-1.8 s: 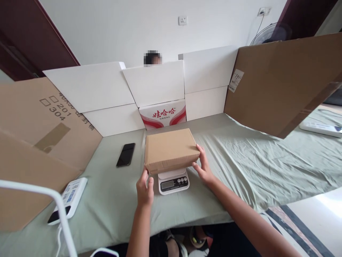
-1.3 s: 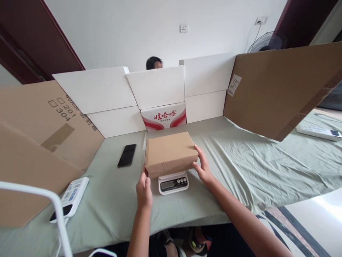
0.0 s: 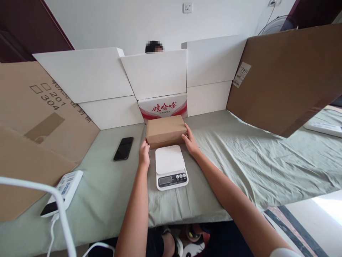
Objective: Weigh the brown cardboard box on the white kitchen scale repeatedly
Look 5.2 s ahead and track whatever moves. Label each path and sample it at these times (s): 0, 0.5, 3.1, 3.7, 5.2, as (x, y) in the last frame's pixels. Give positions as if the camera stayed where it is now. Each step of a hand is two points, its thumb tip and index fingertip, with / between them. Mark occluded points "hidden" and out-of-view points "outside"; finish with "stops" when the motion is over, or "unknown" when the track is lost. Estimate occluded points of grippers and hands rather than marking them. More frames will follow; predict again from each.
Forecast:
small brown cardboard box: (166, 131) (169, 140) (168, 140) (168, 148) (166, 131)
left hand: (149, 146)/(150, 136) (145, 166)/(143, 154) unknown
right hand: (182, 134)/(184, 124) (193, 152)/(195, 135) (191, 152)/(193, 134) (193, 158)/(193, 140) (182, 133)/(183, 122)

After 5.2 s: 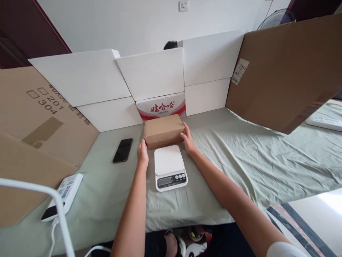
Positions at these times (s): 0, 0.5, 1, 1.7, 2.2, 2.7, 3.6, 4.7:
right hand: (181, 132)/(182, 122) (182, 132)/(183, 122) (182, 132)/(182, 123) (184, 131)/(184, 123) (183, 131)/(182, 124) (183, 131)/(181, 125) (183, 131)/(180, 124) (182, 139)/(188, 123)

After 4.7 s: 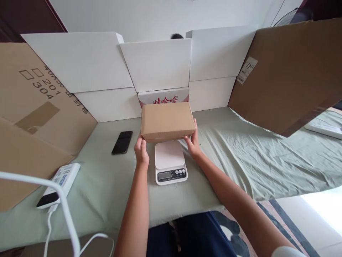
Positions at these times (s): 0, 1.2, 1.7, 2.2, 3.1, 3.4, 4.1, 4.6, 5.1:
small brown cardboard box: (167, 121) (169, 143) (170, 142) (168, 124) (167, 127) (168, 128) (170, 143) (170, 144) (165, 121)
left hand: (141, 137)/(146, 136) (143, 163)/(147, 153) unknown
right hand: (185, 135)/(192, 119) (191, 154)/(196, 136) (194, 155)/(197, 136) (184, 130)/(189, 117) (181, 132)/(186, 119) (187, 145)/(195, 125) (191, 158)/(197, 137) (193, 156)/(199, 136) (184, 133)/(189, 116)

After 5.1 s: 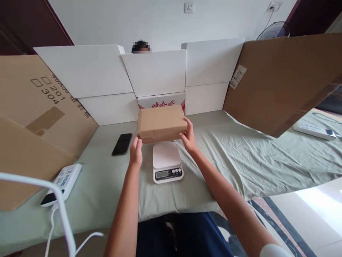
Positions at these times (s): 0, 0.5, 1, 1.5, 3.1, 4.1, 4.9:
small brown cardboard box: (162, 124) (164, 130) (165, 128) (167, 143) (165, 126) (167, 143) (167, 136)
left hand: (141, 138)/(144, 134) (140, 139)/(143, 135) (145, 138)/(148, 135) (141, 170)/(145, 157) (146, 138)/(148, 133) (142, 167)/(143, 153) (139, 156)/(143, 146)
right hand: (180, 134)/(185, 119) (181, 134)/(185, 123) (180, 132)/(185, 121) (188, 157)/(193, 139) (180, 133)/(185, 121) (186, 154)/(193, 136) (189, 145)/(192, 129)

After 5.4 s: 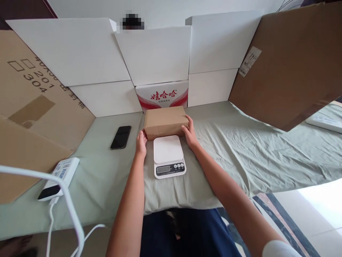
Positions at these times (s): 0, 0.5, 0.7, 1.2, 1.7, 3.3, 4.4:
small brown cardboard box: (166, 122) (166, 117) (169, 126) (166, 136) (166, 118) (166, 138) (167, 120)
left hand: (138, 130)/(145, 127) (141, 132)/(146, 128) (137, 150)/(143, 141) (133, 157)/(138, 147) (136, 137)/(141, 129) (141, 163)/(144, 152) (142, 129)/(147, 126)
right hand: (183, 125)/(186, 115) (185, 126)/(189, 112) (191, 137)/(195, 119) (192, 145)/(194, 127) (191, 128)/(192, 112) (189, 147)/(193, 129) (189, 122)/(191, 113)

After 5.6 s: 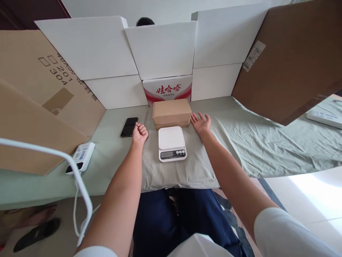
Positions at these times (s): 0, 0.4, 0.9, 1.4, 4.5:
small brown cardboard box: (172, 114) (172, 114) (172, 114) (172, 114) (168, 127)
left hand: (137, 123)/(138, 127) (139, 122)/(137, 129) (141, 124)/(137, 130) (142, 123)/(137, 129) (144, 143)/(147, 134)
right hand: (205, 114)/(199, 112) (207, 113)/(200, 113) (208, 113)/(200, 112) (208, 113)/(200, 112) (192, 132)/(197, 116)

